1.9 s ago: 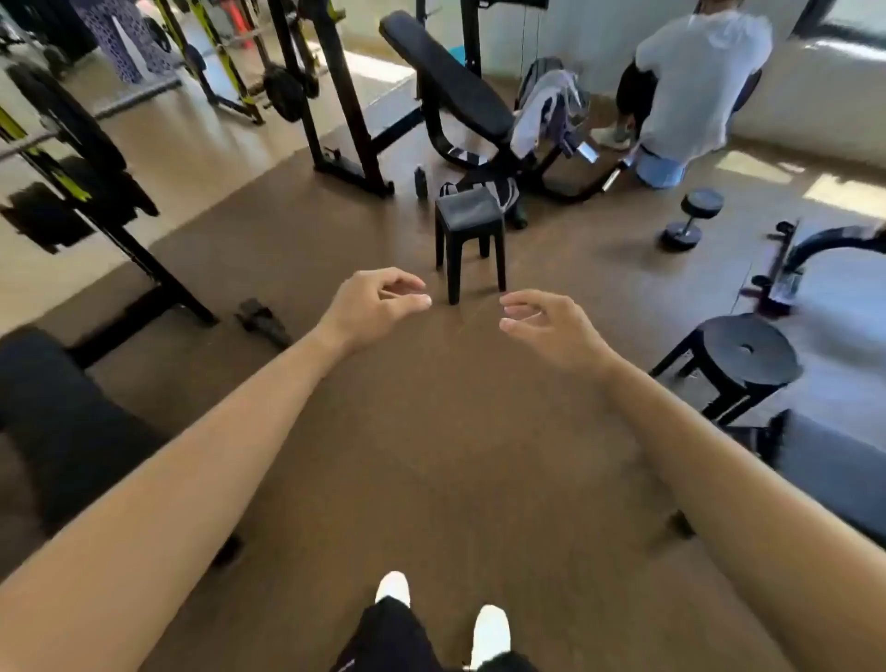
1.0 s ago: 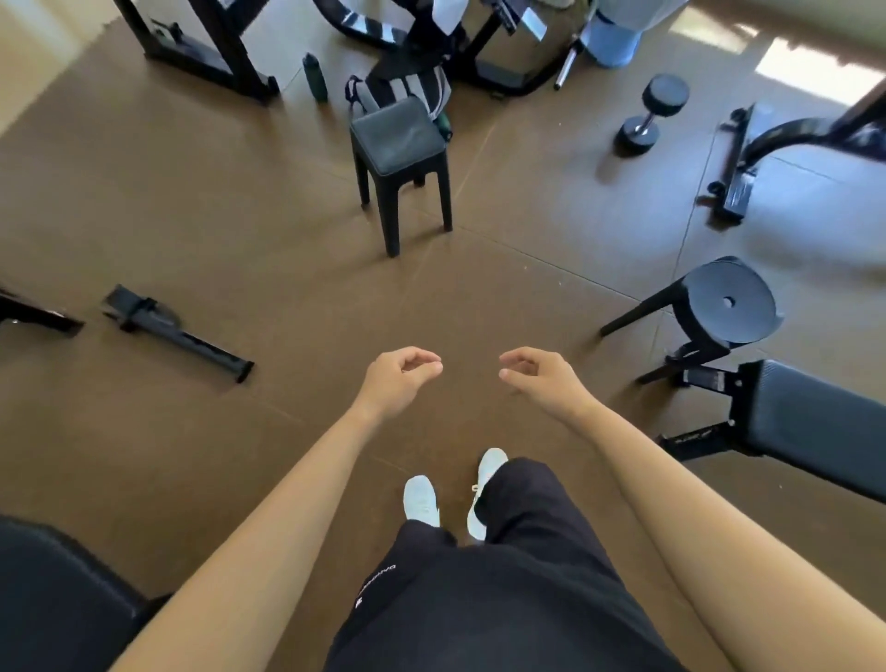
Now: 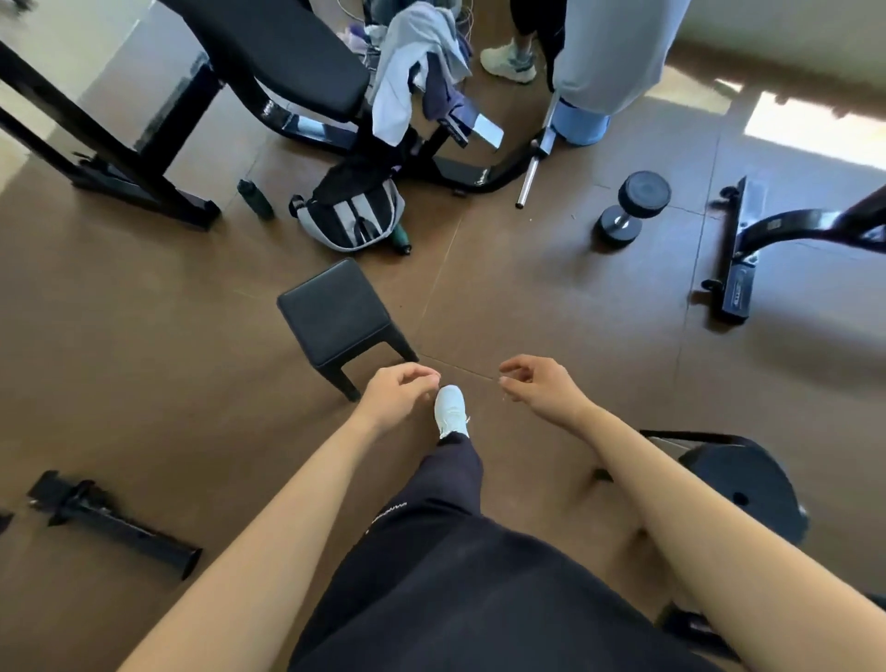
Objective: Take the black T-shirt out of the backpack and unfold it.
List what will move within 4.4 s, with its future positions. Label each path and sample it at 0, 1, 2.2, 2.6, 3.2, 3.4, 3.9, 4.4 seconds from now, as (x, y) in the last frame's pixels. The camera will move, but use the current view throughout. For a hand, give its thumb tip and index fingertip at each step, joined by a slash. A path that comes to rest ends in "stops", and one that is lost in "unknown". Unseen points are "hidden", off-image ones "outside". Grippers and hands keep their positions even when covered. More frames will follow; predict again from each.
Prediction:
black T-shirt with eagle print: (354, 176) (354, 176) (354, 176) (354, 176) (348, 159) (338, 143) (303, 141) (283, 130)
left hand: (433, 383)/(439, 384) (354, 81)/(362, 87) (313, 65)/(318, 71) (328, 163)/(322, 166) (315, 154)/(318, 158) (310, 133)/(313, 139) (285, 100)/(297, 106) (226, 72)/(250, 74)
right hand: (501, 383)/(498, 377) (420, 70)/(417, 78) (335, 70)/(338, 73) (363, 167)/(366, 162) (365, 175)/(363, 176) (348, 160)/(347, 162) (307, 141)/(306, 141) (324, 173)/(350, 171)

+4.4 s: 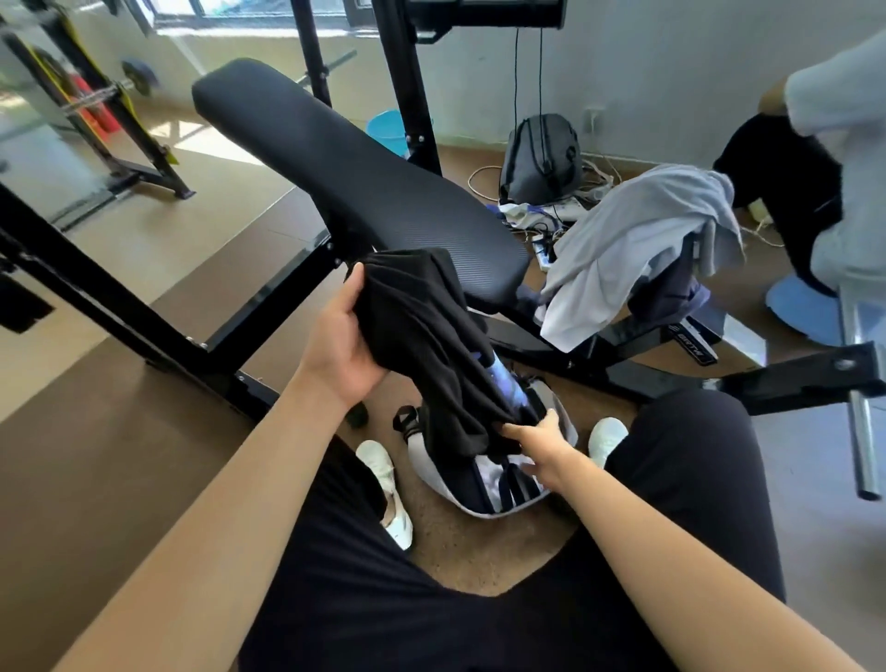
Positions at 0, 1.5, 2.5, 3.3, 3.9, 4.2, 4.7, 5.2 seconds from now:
black T-shirt with eagle print: (436, 353) (473, 378) (465, 362) (467, 329) (463, 350) (469, 354) (507, 359) (502, 350)
left hand: (364, 269)/(410, 271) (362, 367)/(358, 378) (450, 255)/(457, 269) (435, 286)/(427, 251) (458, 226)/(479, 237) (469, 235)/(498, 246) (433, 317)/(444, 291) (462, 293)/(453, 294)
right hand: (495, 426)/(533, 414) (543, 262)/(537, 266) (517, 362)/(516, 360) (478, 195)/(483, 204) (548, 276)/(541, 336) (500, 315)/(489, 338) (495, 247)/(477, 235) (562, 208)/(545, 199)

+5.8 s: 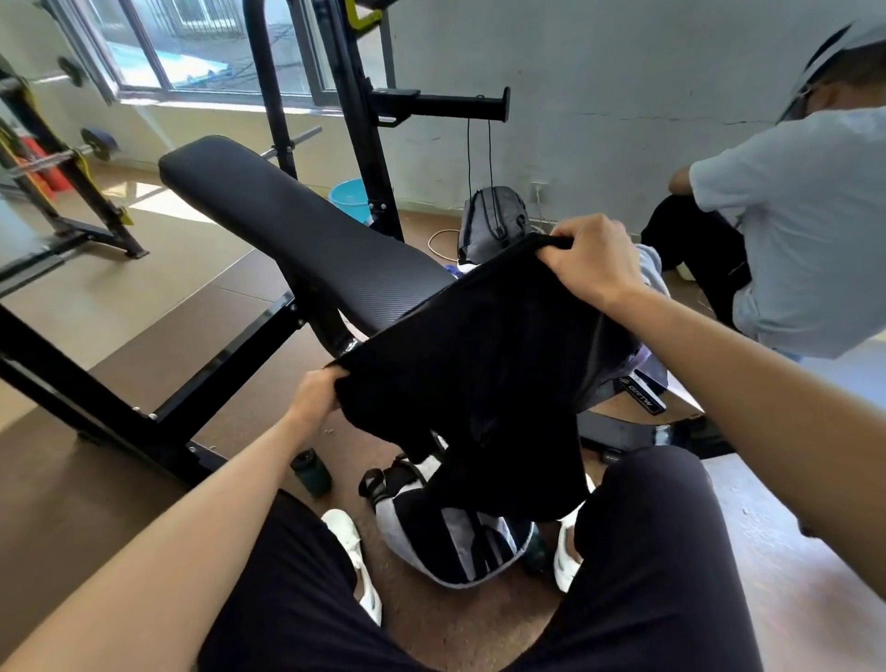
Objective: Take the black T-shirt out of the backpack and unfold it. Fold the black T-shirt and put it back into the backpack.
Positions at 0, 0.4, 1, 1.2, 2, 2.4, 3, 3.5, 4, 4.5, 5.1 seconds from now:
black T-shirt with eagle print: (485, 381) (465, 406) (438, 345) (425, 365) (420, 386) (422, 389) (422, 381) (428, 342) (431, 396) (459, 399) (464, 397)
left hand: (347, 375)/(364, 373) (325, 413)/(335, 395) (277, 239)/(280, 270) (308, 273)/(290, 296) (218, 305)/(227, 312) (252, 315)/(278, 312) (291, 309)/(286, 300) (266, 234)/(269, 235) (332, 268)/(322, 277) (432, 274)/(445, 288) (418, 359)/(419, 374)
right hand: (544, 242)/(549, 250) (563, 273)/(567, 283) (593, 227)/(598, 250) (586, 265)/(579, 277) (568, 304)/(571, 311) (545, 302)/(521, 301) (537, 288)/(539, 299) (544, 220)/(545, 231) (519, 252)/(531, 277) (422, 324)/(424, 296) (471, 303)/(456, 298)

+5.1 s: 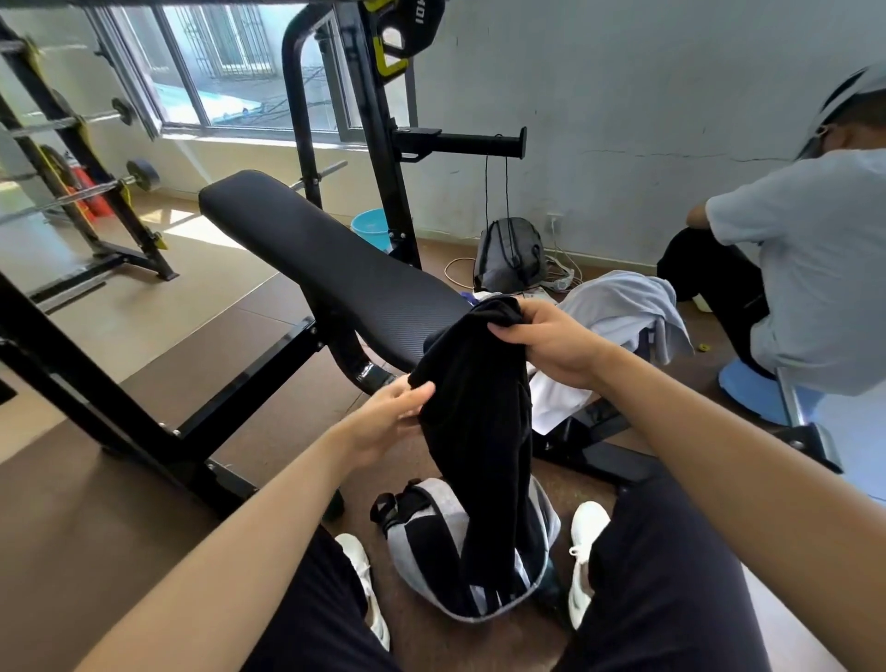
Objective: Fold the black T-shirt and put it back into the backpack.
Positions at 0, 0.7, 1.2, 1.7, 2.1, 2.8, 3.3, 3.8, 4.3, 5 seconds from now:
black T-shirt with eagle print: (482, 423) (471, 410) (461, 413) (485, 428) (490, 416) (407, 415) (413, 398) (427, 410) (447, 406) (429, 412)
left hand: (438, 385)/(438, 399) (417, 276)/(415, 269) (417, 291)/(407, 274) (493, 479)/(477, 458) (465, 447)/(460, 464) (358, 360)/(365, 361) (362, 342)/(370, 342) (368, 341)/(381, 337) (404, 334)/(397, 332) (365, 340)/(369, 337)
right hand: (491, 332)/(476, 327) (521, 351)/(459, 293) (505, 336)/(471, 295) (509, 316)/(505, 273) (536, 290)/(530, 253) (519, 427)/(520, 403) (506, 415)/(514, 376) (453, 461)/(489, 406) (407, 441)/(488, 411) (466, 443)/(495, 394)

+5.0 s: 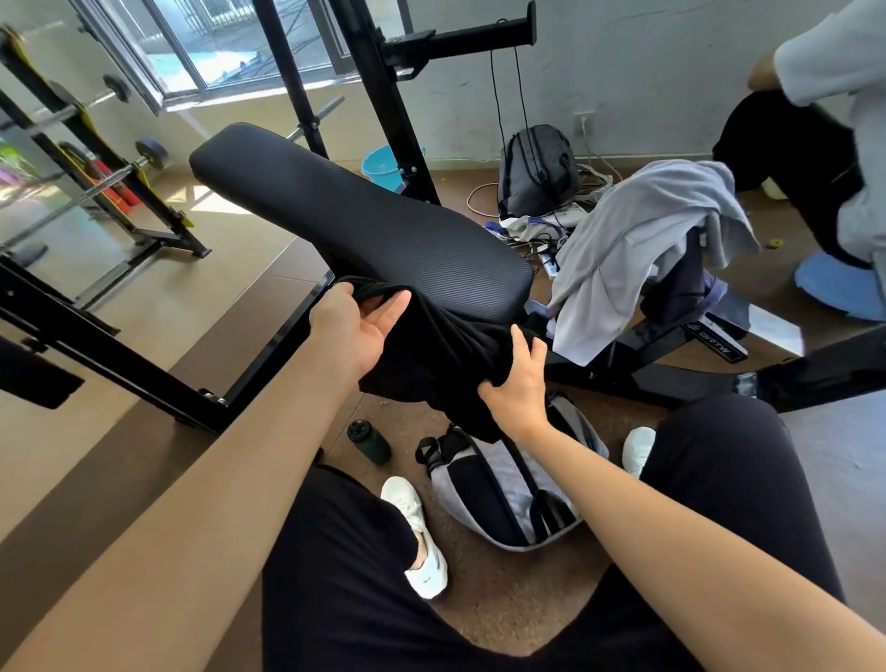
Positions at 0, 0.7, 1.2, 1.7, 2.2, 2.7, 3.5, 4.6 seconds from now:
black T-shirt with eagle print: (440, 358) (461, 403) (442, 409) (422, 419) (433, 413) (464, 403) (510, 434) (501, 422)
left hand: (355, 288)/(363, 285) (339, 394)/(369, 384) (328, 383)/(344, 362) (320, 365)/(340, 347) (325, 358)/(344, 345) (367, 377)/(385, 363) (467, 432)/(476, 410) (479, 425)/(455, 409)
right hand: (486, 385)/(514, 329) (543, 372)/(530, 341) (533, 394)/(532, 386) (515, 420)/(478, 428) (521, 436)/(466, 438) (511, 422)/(494, 363) (531, 441)/(509, 388) (551, 421)/(527, 371)

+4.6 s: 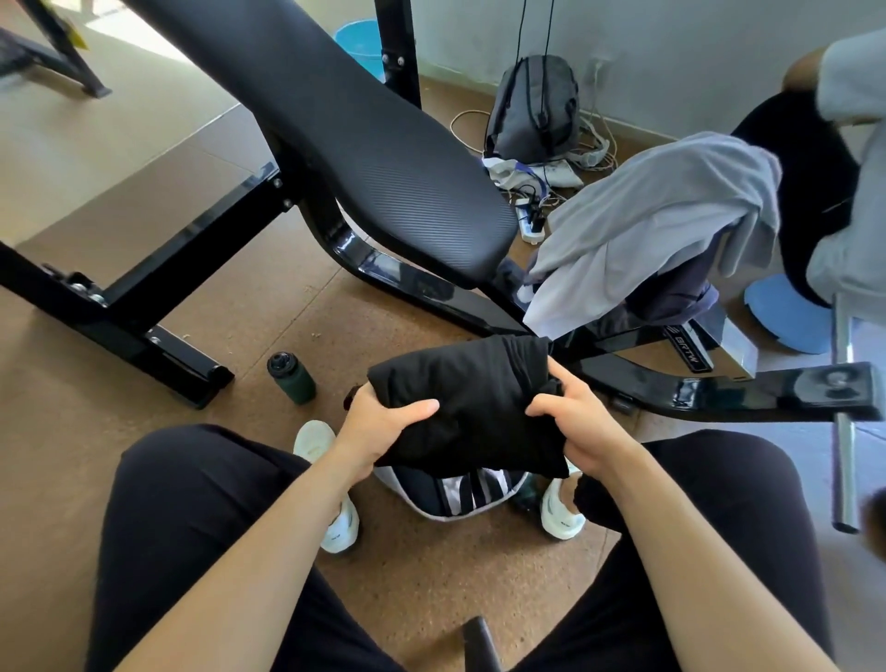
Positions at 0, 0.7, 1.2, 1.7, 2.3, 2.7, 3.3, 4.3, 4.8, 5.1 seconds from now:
black T-shirt with eagle print: (468, 405) (488, 402) (480, 389) (468, 451) (538, 381) (556, 412) (559, 390) (444, 288) (464, 257) (476, 284)
gray and black backpack: (451, 485) (451, 485) (451, 485) (451, 485) (446, 427) (446, 418) (447, 357) (413, 334) (423, 321) (426, 345)
left hand: (441, 405)/(411, 376) (462, 426)/(484, 393) (497, 428)/(461, 368) (468, 488)/(467, 428) (436, 470)/(393, 497) (446, 458)/(426, 474) (395, 315)/(397, 314) (403, 386)/(374, 404) (360, 348)/(357, 359) (385, 386)/(366, 371)
right hand: (528, 416)/(512, 352) (496, 383)/(485, 375) (506, 377)/(492, 370) (463, 488)/(450, 402) (534, 396)/(554, 397) (566, 420)/(576, 406) (575, 397)/(575, 378) (464, 289)/(467, 282) (493, 251)/(492, 247) (500, 284)/(503, 279)

